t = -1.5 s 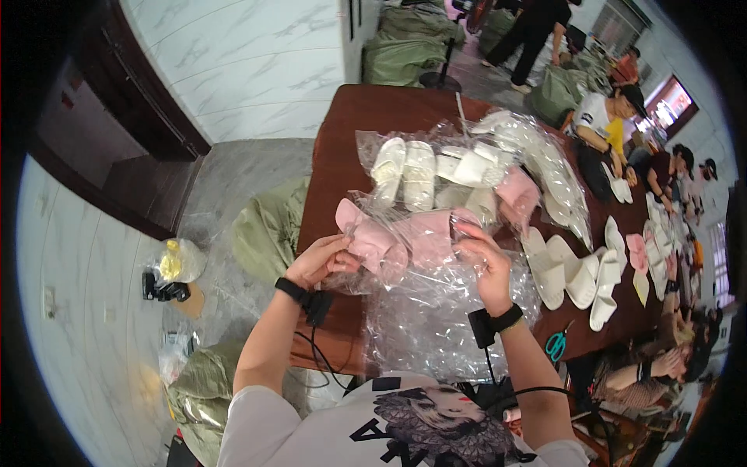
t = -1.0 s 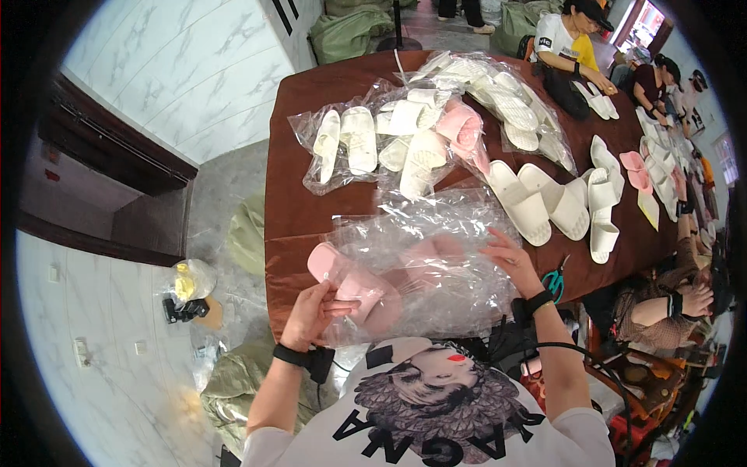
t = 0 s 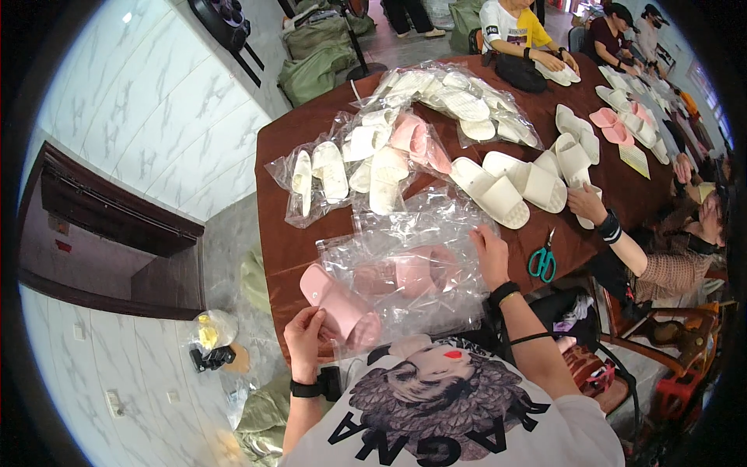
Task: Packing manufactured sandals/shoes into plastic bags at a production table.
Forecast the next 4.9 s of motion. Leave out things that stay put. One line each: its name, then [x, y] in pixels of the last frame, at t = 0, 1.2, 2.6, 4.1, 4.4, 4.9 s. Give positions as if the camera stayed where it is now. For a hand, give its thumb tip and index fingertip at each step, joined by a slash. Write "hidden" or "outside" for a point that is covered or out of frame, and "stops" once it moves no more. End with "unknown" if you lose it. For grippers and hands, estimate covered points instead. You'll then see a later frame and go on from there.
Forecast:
pair of pink slippers: [368, 292] [525, 97] [556, 70] stops
clear plastic bag: [409, 266] [394, 277] stops
pair of white slippers: hidden hidden hidden [378, 104] [338, 166] [346, 160]
clear plastic bag: hidden hidden hidden [372, 98] [334, 159] [338, 155]
pair of white slippers: hidden hidden hidden [448, 133] [404, 177] [385, 173]
clear plastic bag: hidden hidden hidden hidden [404, 175] [386, 171]
left hand: [316, 312]/[320, 311] [554, 52]/[553, 52] [458, 124]/[452, 91] [309, 87]/[310, 84] [284, 175]/[284, 174] [382, 305]/[380, 280]
right hand: [479, 234]/[481, 233] [461, 254]/[462, 247] [521, 198]/[513, 183] [422, 148]/[417, 128] [396, 192]/[378, 175] [449, 288]/[426, 274]

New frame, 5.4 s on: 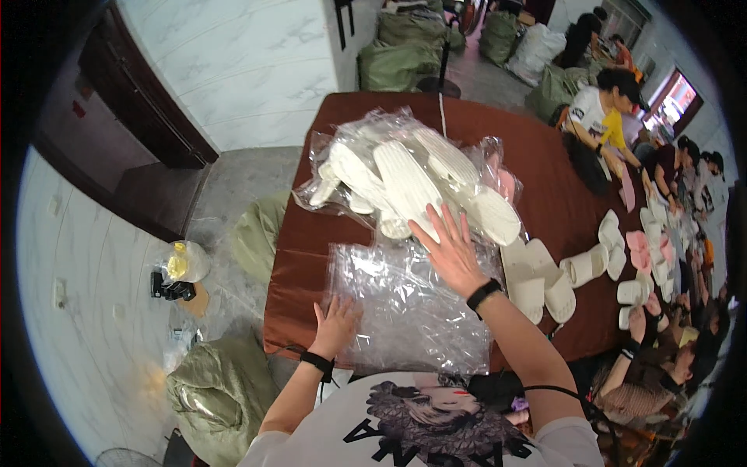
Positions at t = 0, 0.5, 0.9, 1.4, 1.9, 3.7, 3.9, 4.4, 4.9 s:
pair of white slippers: [423, 175] [448, 203] [423, 329] [418, 331] [419, 330] [403, 339] [393, 326] [375, 313] [302, 307]
clear plastic bag: [414, 167] [445, 185] [408, 324] [410, 329] [420, 325] [412, 331] [410, 321] [406, 318] [415, 311]
left hand: [353, 329]/[359, 311] [363, 350]/[369, 335] [328, 305]/[328, 297] [362, 324]/[370, 318] [389, 330]/[383, 325] [369, 356]/[367, 356] [352, 345]/[353, 347] [339, 341]/[342, 344] [257, 321]/[260, 319]
right hand: [440, 242]/[422, 223] [535, 186]/[531, 173] [488, 309]/[482, 304] [485, 315]/[484, 312] [482, 315]/[484, 311] [485, 313]/[485, 312] [490, 309]/[490, 307] [488, 324]/[489, 323] [488, 330]/[491, 330]

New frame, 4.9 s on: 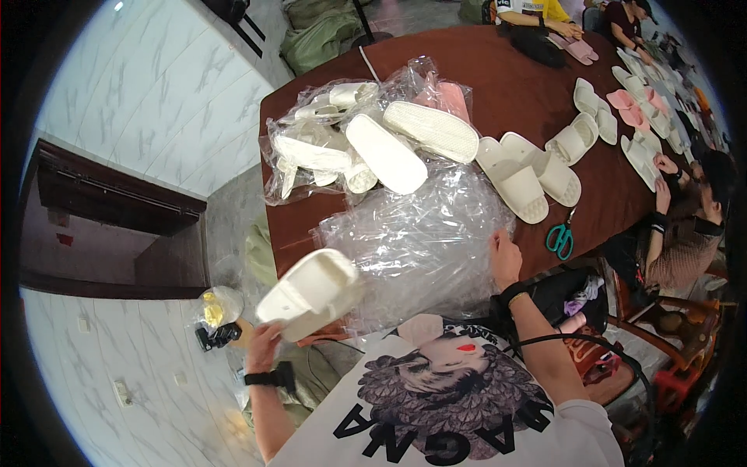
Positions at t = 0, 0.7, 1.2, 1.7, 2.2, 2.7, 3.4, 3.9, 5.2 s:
pair of white slippers: [310, 294] [480, 114] [506, 116] stops
pair of white slippers: [409, 142] [409, 142] [409, 142] [405, 130] [430, 122] [441, 237] [434, 246] [435, 250] [426, 249]
clear plastic bag: [411, 140] [411, 140] [411, 140] [405, 130] [421, 114] [418, 241] [424, 242] [420, 245] [409, 248]
left hand: [275, 325]/[278, 321] [453, 122]/[453, 123] [411, 195]/[379, 155] [395, 148]/[390, 128] [304, 198]/[329, 177] [338, 271]/[331, 264] [386, 273]/[393, 266] [362, 266]/[369, 247] [422, 262]/[437, 259]
right hand: [493, 239]/[497, 238] [474, 270]/[473, 251] [473, 266]/[473, 251] [419, 141]/[412, 118] [480, 125]/[471, 131] [488, 233]/[491, 218] [486, 223]/[482, 224] [486, 225]/[478, 227] [486, 222]/[474, 229]

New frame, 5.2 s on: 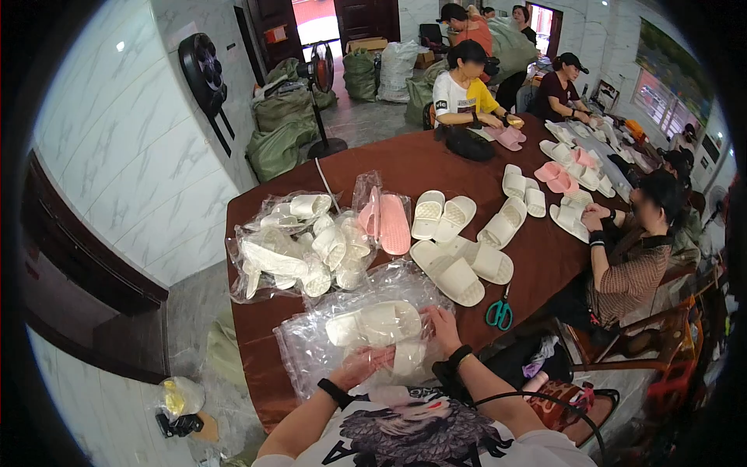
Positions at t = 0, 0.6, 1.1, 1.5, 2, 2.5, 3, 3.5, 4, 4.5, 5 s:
pair of white slippers: [379, 336] [363, 350] [334, 352] [333, 353] [324, 358] [313, 360] [316, 351] [270, 355] [236, 253] [441, 199] [448, 221]
clear plastic bag: [364, 336] [356, 342] [350, 347] [354, 345] [352, 339] [366, 333] stops
left hand: [376, 347]/[389, 344] [357, 363]/[364, 362] [315, 363]/[320, 361] [326, 369]/[325, 362] [327, 375]/[328, 372] [295, 364]/[300, 362] [291, 358]/[301, 355] [244, 347]/[247, 341] [246, 264]/[256, 265] [398, 209]/[385, 187] [346, 379]/[333, 345]
right hand: [430, 307]/[421, 315] [423, 298]/[413, 307] [410, 319]/[409, 319] [418, 326]/[412, 328] [406, 296]/[403, 295] [436, 290]/[432, 295] [421, 339]/[423, 316] [418, 358]/[407, 357] [413, 359]/[408, 358] [416, 357]/[410, 355] [410, 362]/[394, 340]

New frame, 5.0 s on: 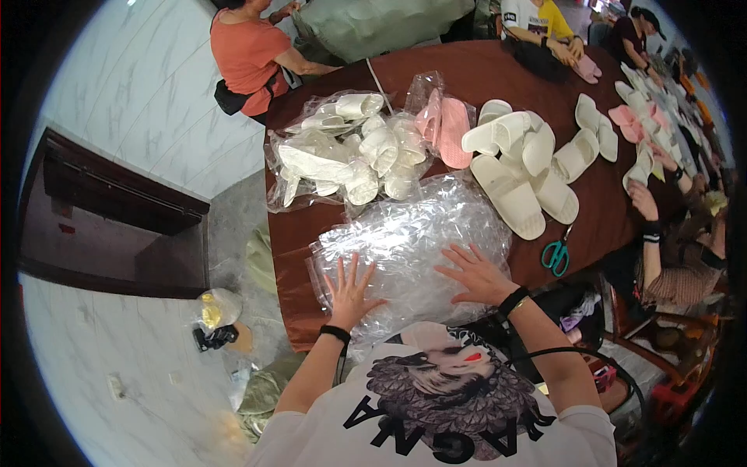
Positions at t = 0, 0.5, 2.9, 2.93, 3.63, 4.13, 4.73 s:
pair of pink slippers: [446, 128] [446, 128] [458, 269] [458, 273] [448, 277] [408, 273] [394, 243]
clear plastic bag: [440, 119] [440, 119] [431, 267] [430, 271] [429, 275] [426, 266] [492, 258]
left hand: [383, 304]/[373, 265] [390, 198]/[386, 195] [396, 285]/[396, 269] [396, 283]/[396, 269] [399, 262]/[400, 253] [362, 261]/[366, 255] [337, 244]/[342, 238]
right hand: [453, 296]/[440, 269] [471, 286]/[468, 273] [522, 250]/[502, 246] [523, 251]/[505, 246] [501, 265]/[490, 255] [536, 234]/[516, 231] [596, 230]/[589, 226]

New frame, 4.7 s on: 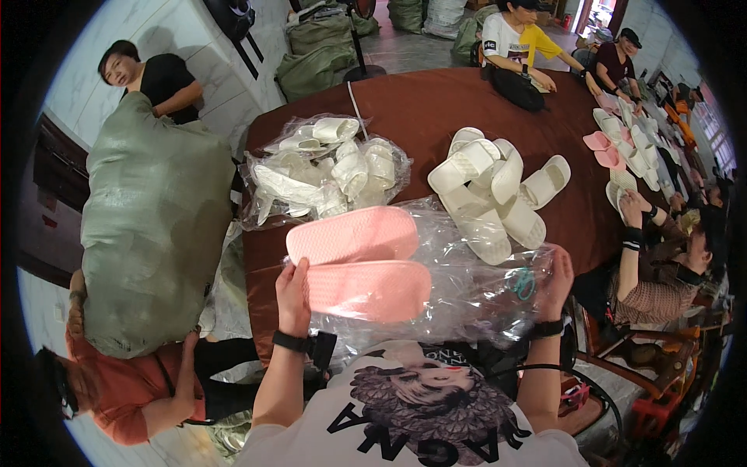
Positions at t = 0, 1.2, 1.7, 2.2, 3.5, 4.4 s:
pair of pink slippers: [360, 264] [495, 119] stops
clear plastic bag: [455, 280] [372, 277] stops
bagged pair of white slippers: [348, 181] [348, 181] [348, 181] [348, 181] [388, 212] [409, 242]
left hand: [302, 262]/[307, 256] [279, 280]/[289, 279] [339, 332]/[339, 300] [355, 191]/[347, 189] [363, 226]/[357, 208] [370, 232]/[372, 224]
right hand: [559, 251]/[552, 247] [475, 275]/[465, 271] [413, 300]/[393, 270] [417, 312]/[404, 279] [402, 247]/[427, 209] [456, 258]/[458, 247]

